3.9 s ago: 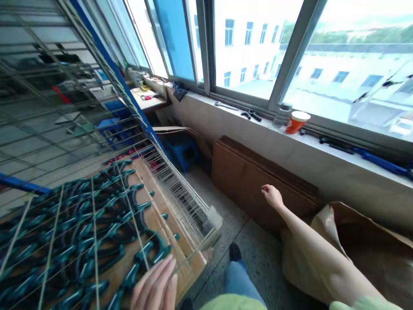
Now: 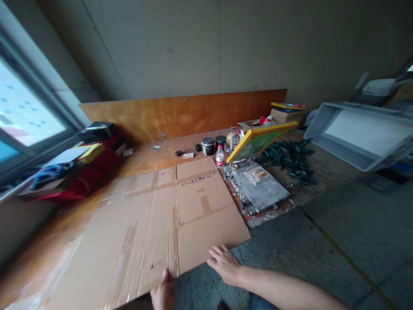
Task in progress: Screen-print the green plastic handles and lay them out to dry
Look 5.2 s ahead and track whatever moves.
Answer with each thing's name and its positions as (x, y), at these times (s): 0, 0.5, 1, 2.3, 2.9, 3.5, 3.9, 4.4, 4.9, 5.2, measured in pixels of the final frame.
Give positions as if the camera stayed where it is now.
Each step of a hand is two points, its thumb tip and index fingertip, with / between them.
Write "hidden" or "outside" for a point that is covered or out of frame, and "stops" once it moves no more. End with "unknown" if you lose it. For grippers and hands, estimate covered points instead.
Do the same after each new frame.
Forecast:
flat cardboard sheet: (155, 228) (179, 187) stops
pile of green plastic handles: (288, 158) (288, 158) (288, 158) (281, 161) (279, 160) (288, 159) (286, 159) (284, 165) (296, 158) (298, 157)
right hand: (216, 270)/(208, 263) (287, 214)/(282, 209) (310, 181)/(314, 179) (297, 141)/(299, 143) (271, 140)/(268, 140) (285, 148)/(275, 146) (282, 139)/(281, 137) (276, 146)/(274, 146) (294, 144)/(286, 144) (307, 141)/(304, 143)

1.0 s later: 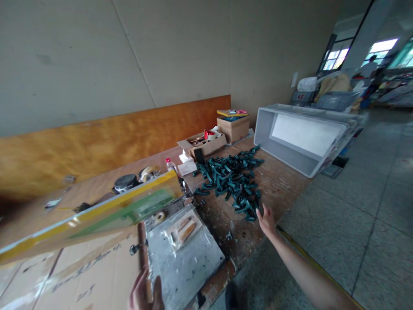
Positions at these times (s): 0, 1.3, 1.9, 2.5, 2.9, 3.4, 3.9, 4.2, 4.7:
left hand: (163, 272)/(155, 262) (205, 162)/(202, 164) (210, 163)/(207, 167) (215, 177)/(217, 178) (214, 167)/(214, 167) (227, 165)/(225, 167) (225, 173)/(226, 175) (226, 184)/(221, 182) (244, 211)/(236, 199)
right hand: (255, 211)/(260, 205) (246, 150)/(249, 150) (216, 156)/(215, 156) (224, 171)/(216, 168) (228, 154)/(227, 150) (224, 162)/(223, 161) (231, 165)/(224, 164) (251, 152)/(250, 153) (242, 165)/(241, 167)

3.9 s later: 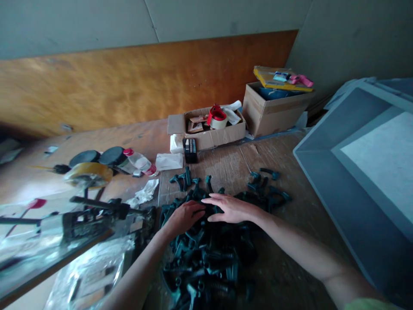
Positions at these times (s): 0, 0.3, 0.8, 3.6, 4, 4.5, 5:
flat cardboard sheet: (23, 237) (23, 237) (23, 237) outside outside hidden hidden
yellow-edged printing screen: (42, 263) (42, 263) (42, 263) (42, 263) (42, 263) (42, 263) outside
green plastic handle: hidden hidden hidden (89, 283) (82, 288) (93, 283) hidden
pile of green plastic handles: (213, 241) (217, 240) (214, 234) (157, 292) stops
left hand: (203, 212)/(205, 211) (187, 246)/(185, 231) (200, 298)/(196, 273) outside outside outside outside
right hand: (209, 216)/(204, 200) (275, 183)/(273, 178) (245, 199)/(245, 195) (99, 287)/(86, 285) (85, 300)/(80, 284) (112, 253)/(123, 238) (69, 261)/(60, 242)

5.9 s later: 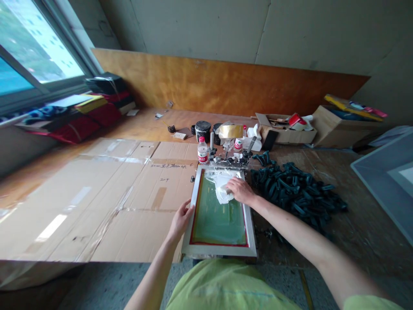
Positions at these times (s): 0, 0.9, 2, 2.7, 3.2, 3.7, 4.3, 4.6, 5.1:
yellow-edged printing screen: (220, 211) (228, 154) (238, 150) (226, 175) (220, 210) (220, 210) (228, 189) (231, 154) (230, 152)
small squeegee: (229, 189) hidden hidden (230, 158) (228, 173) (227, 190) (230, 158) stops
green plastic handle: hidden (229, 194) (168, 218) stops
green plastic handle: hidden hidden hidden (228, 193) hidden hidden hidden (229, 193) (193, 217)
left hand: (194, 206)/(193, 201) (181, 153)/(191, 159) (165, 208)/(168, 216) (173, 169)/(186, 173) (192, 213)/(187, 204) (191, 213)/(188, 205) (173, 176)/(187, 176) (178, 154)/(190, 156) (200, 217)/(202, 224)
right hand: (232, 190)/(230, 193) (239, 191)/(238, 183) (266, 203)/(264, 199) (242, 191)/(237, 183) (230, 178)/(229, 175) (233, 192)/(230, 195) (252, 166)/(253, 162) (236, 195)/(236, 186) (215, 226)/(214, 217)

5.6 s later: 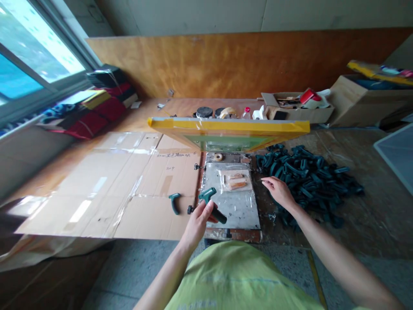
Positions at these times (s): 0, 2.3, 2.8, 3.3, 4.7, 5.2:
clear bottle with red cap: (204, 137) (204, 137) hidden hidden (189, 191) (198, 158)
white tissue: hidden (270, 194) (265, 190) (255, 195) (257, 200) (259, 202)
right hand: (264, 183)/(260, 182) (274, 185)/(276, 185) (269, 185)/(267, 188) (258, 190)/(255, 190) (265, 195)/(260, 195) unknown

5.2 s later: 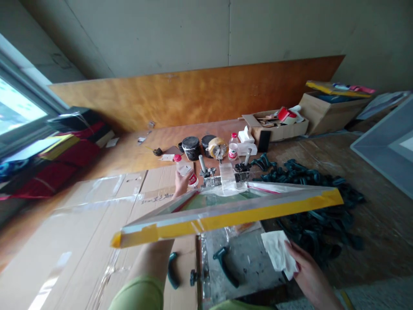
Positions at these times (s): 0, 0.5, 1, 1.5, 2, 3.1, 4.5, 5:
green plastic handle: (225, 265) (225, 265) (223, 261) (233, 269) (228, 266) (229, 272) (223, 269) (229, 263)
clear bottle with red cap: (195, 202) (197, 169) stops
white tissue: (276, 249) (278, 248) (265, 243) (239, 255) (247, 267) (237, 263) (269, 192) hidden

